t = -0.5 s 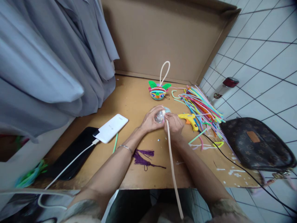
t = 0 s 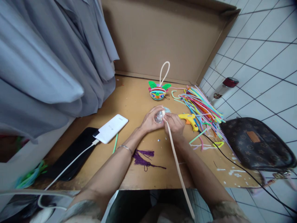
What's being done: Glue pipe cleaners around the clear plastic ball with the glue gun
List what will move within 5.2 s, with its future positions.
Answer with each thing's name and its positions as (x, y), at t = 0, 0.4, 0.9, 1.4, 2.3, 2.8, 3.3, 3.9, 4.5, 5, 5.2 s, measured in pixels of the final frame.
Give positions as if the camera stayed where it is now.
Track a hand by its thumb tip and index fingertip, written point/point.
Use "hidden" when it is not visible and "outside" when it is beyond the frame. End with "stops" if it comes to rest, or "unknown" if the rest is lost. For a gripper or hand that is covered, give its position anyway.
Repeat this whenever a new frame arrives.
long cream pipe cleaner: (177, 164) (165, 164) (164, 163) (188, 157) (162, 144) (145, 146) (138, 141) (133, 145) (130, 146) (129, 144) (135, 149)
yellow hot glue gun: (189, 119) (189, 119) (189, 119) (189, 119) (189, 119) (187, 117) (188, 108) (184, 109) stops
left hand: (165, 123)/(165, 110) (163, 121)/(165, 110) (164, 122)/(164, 111) (166, 123)/(165, 111) (164, 120)/(158, 106) (164, 120)/(158, 107) (164, 122)/(161, 108) stops
right hand: (165, 118)/(162, 118) (162, 119)/(161, 117) (163, 119)/(161, 117) (168, 117)/(166, 116) (175, 117)/(174, 112) (185, 121)/(192, 122) (187, 114)/(191, 110) (183, 115)/(186, 112) stops

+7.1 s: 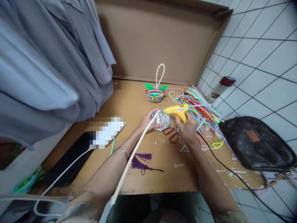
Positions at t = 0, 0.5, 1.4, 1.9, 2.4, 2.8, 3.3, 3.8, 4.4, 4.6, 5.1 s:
long cream pipe cleaner: (134, 152) (131, 151) (133, 153) (133, 152) (132, 151) (130, 151) (131, 152) (135, 153) (133, 151) (128, 150) (129, 147)
right hand: (177, 116)/(180, 115) (177, 117)/(181, 119) (177, 116)/(181, 119) (178, 117)/(182, 120) (177, 116)/(180, 119) (177, 116)/(182, 120) (177, 117)/(182, 120) (177, 116)/(182, 120) (177, 116)/(182, 120) (177, 116)/(181, 118) (182, 118)/(186, 117)

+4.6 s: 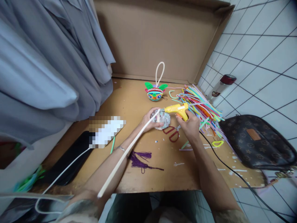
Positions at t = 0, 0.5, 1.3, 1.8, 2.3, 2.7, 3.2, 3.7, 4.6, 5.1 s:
long cream pipe cleaner: (129, 149) (129, 146) (172, 160) (185, 156) (186, 152) (180, 157) (180, 162) (183, 162) (185, 160) (194, 154)
yellow hot glue gun: (178, 109) (183, 113) (184, 118) stops
left hand: (163, 125)/(160, 110) (162, 124)/(159, 109) (163, 125)/(161, 110) (163, 125)/(161, 110) (161, 126)/(161, 111) (161, 128)/(161, 113) (161, 127)/(161, 111) (162, 126)/(161, 109) (163, 127)/(162, 113) (166, 133)/(164, 114)
right hand: (177, 115)/(181, 117) (182, 117)/(186, 116) (164, 125)/(159, 122) (166, 124)/(160, 122) (165, 125)/(159, 123) (162, 126)/(158, 124) (162, 126)/(158, 124) (163, 125)/(159, 123) (164, 124)/(159, 123) (166, 123)/(161, 122)

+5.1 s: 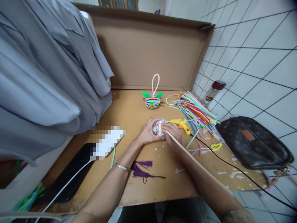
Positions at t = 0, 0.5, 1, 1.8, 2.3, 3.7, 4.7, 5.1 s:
clear plastic ball: (159, 128) (159, 126) (159, 126) (154, 123) (156, 124) (158, 126) stops
long cream pipe cleaner: (193, 158) (197, 150) (189, 155) (153, 124) (155, 131) (143, 141) (140, 140) (142, 143)
yellow hot glue gun: (181, 124) (181, 124) (181, 124) (179, 122) (181, 114) (174, 116) stops
left hand: (165, 139)/(162, 121) (164, 136)/(160, 119) (162, 135)/(161, 120) (157, 124)/(152, 114) (158, 125)/(153, 115) (159, 128)/(156, 117) stops
right hand: (165, 130)/(159, 129) (165, 128)/(160, 128) (163, 129)/(158, 128) (177, 126)/(186, 125) (180, 120)/(185, 116) (173, 121)/(177, 118) stops

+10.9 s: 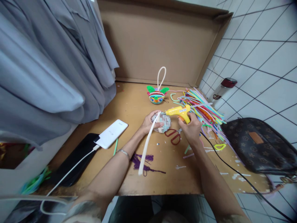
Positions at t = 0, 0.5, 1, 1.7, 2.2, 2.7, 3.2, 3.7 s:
long cream pipe cleaner: (148, 140) (147, 139) (147, 138) (164, 141) (181, 139) (183, 146) stops
yellow hot glue gun: (181, 111) (180, 112) (185, 111) (176, 122) stops
right hand: (180, 118)/(183, 115) (180, 118)/(183, 115) (183, 117)/(187, 115) (164, 121)/(165, 111) (165, 121)/(160, 119) (165, 124)/(161, 122) stops

